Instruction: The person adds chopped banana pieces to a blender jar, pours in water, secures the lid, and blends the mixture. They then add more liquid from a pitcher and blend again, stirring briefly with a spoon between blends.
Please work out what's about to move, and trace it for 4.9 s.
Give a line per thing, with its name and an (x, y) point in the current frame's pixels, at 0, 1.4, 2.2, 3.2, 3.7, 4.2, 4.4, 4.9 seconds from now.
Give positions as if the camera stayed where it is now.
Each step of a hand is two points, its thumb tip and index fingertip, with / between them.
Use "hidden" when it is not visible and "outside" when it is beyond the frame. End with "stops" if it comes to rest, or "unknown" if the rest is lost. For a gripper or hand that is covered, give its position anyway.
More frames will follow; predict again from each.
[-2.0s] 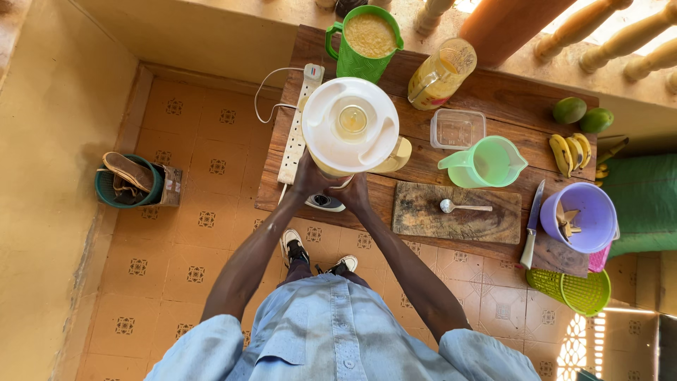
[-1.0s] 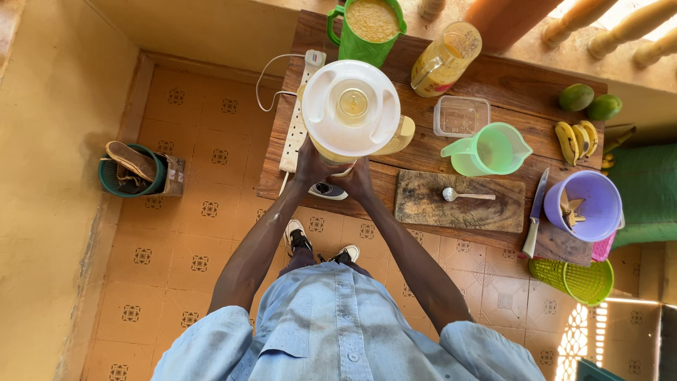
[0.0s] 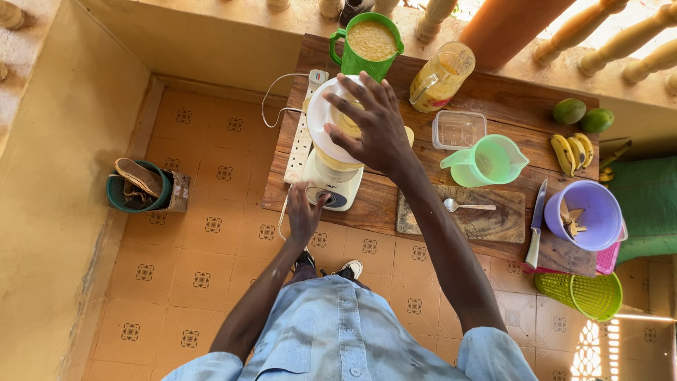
left hand: (330, 195)/(309, 182) (326, 210)/(329, 201) (326, 134)/(328, 122) (323, 156)/(322, 139) (320, 160)/(318, 149) (318, 158)/(318, 149) (322, 160)/(316, 146) (322, 156)/(319, 140)
right hand: (326, 130)/(326, 96) (326, 135)/(327, 101) (325, 135)/(326, 99) (329, 139)/(339, 103) (346, 131)/(344, 110) (420, 136)/(431, 121) (399, 170)/(428, 158) (382, 155)/(403, 136)

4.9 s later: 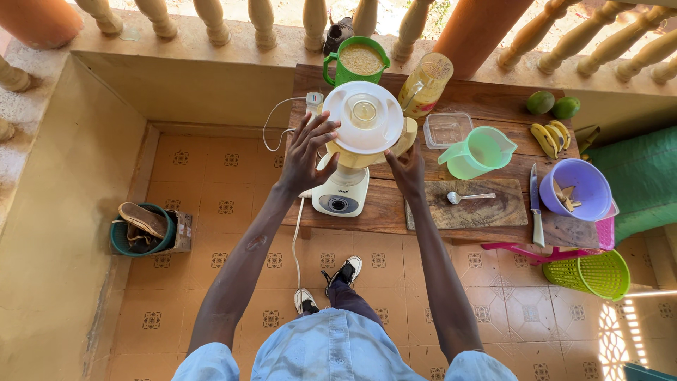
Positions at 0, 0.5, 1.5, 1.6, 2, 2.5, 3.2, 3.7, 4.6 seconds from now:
white round blender lid: (363, 116) (363, 116) (363, 125) (362, 125) (368, 128) (361, 91) (287, 89) (291, 106) (293, 115)
left hand: (337, 152)/(335, 136) (335, 134)/(333, 117) (351, 124)/(393, 120) (354, 126)/(393, 120) (346, 132)/(400, 120) (343, 122)/(368, 46) (293, 121)/(287, 44) (292, 134)/(312, 68) (295, 141)/(318, 87)
right hand: (386, 150)/(401, 131) (398, 140)/(408, 128) (398, 150)/(399, 126) (398, 150)/(398, 126) (398, 151)/(400, 128) (400, 150)/(406, 128) (400, 153)/(404, 130) (399, 151)/(402, 108) (401, 151)/(402, 104)

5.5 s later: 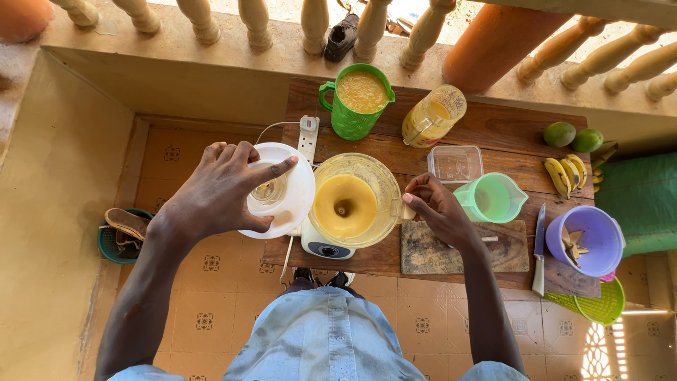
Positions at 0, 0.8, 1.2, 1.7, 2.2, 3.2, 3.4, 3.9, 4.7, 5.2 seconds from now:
white round blender lid: (270, 189) (278, 194) (285, 191) (280, 190) (276, 193) (276, 183) (278, 175) (269, 177) (262, 181) (255, 182)
left hand: (272, 222)/(298, 159) (288, 228)/(304, 162) (296, 226)/(308, 159) (287, 223)/(300, 156) (287, 223)/(299, 157) (287, 214)/(294, 147) (287, 208)/(293, 148) (288, 213)/(294, 164) (281, 217)/(295, 175) (272, 217)/(290, 176)
right hand: (407, 196)/(408, 192) (385, 235)/(389, 180) (381, 220)/(384, 179) (383, 221)/(387, 178) (406, 222)/(396, 174) (408, 204)/(392, 181) (410, 195)/(391, 182) (413, 192)/(392, 183) (401, 204)/(394, 187) (403, 207)/(396, 185)

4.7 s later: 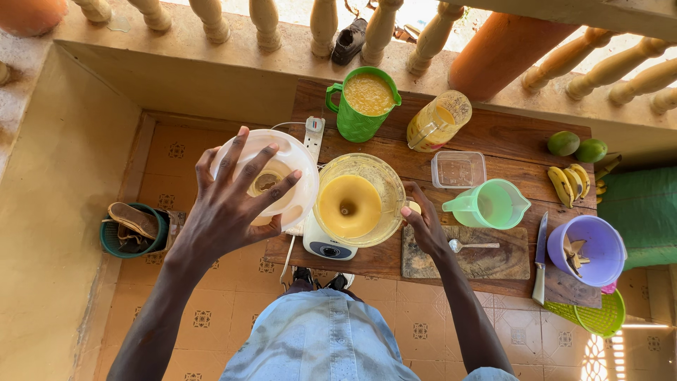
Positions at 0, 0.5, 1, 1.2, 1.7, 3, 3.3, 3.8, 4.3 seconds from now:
white round blender lid: (267, 181) (258, 182) (258, 177) (257, 173) (258, 172) (318, 163) stops
left hand: (284, 217)/(299, 176) (274, 217)/(294, 177) (276, 213)/(292, 173) (275, 211)/(290, 172) (277, 209)/(291, 170) (293, 177)/(291, 169) (300, 201)/(285, 158) (334, 249)/(304, 162) (327, 240)/(298, 160)
right hand: (404, 209)/(397, 191) (406, 212)/(399, 190) (416, 202)/(400, 189) (413, 208)/(399, 191) (416, 199)/(398, 193) (420, 201)/(402, 193) (418, 200)/(402, 188) (414, 200)/(399, 189) (411, 199)/(395, 188)

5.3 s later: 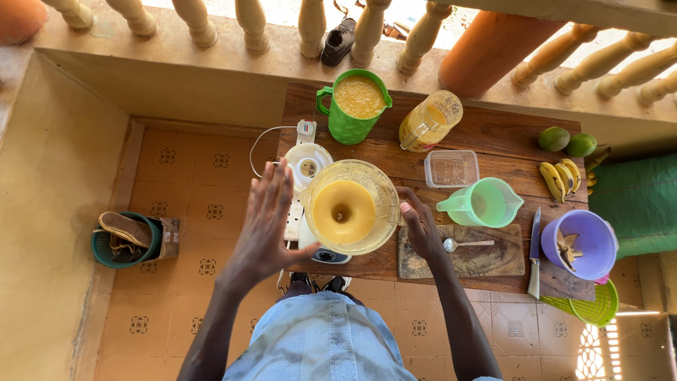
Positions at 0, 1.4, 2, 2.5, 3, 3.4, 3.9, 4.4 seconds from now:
left hand: (322, 246)/(286, 166) (334, 257)/(303, 177) (323, 248)/(289, 170) (327, 253)/(291, 172) (329, 252)/(298, 170) (314, 233)/(280, 163) (330, 254)/(304, 177) (317, 236)/(292, 168)
right hand: (404, 204)/(389, 192) (407, 204)/(391, 192) (407, 204)/(413, 163) (405, 203)/(403, 166) (403, 204)/(395, 169) stops

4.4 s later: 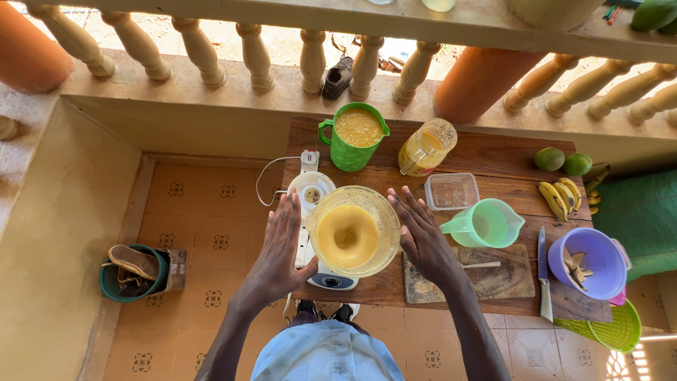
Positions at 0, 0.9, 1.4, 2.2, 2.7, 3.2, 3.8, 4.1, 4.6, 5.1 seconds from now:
left hand: (319, 257)/(294, 193) (330, 274)/(284, 196) (329, 270)/(289, 193) (315, 256)/(285, 189) (332, 270)/(294, 189) (328, 267)/(288, 189) (326, 267)/(289, 193) (338, 275)/(296, 195) (333, 272)/(293, 194) (326, 265)/(282, 193)

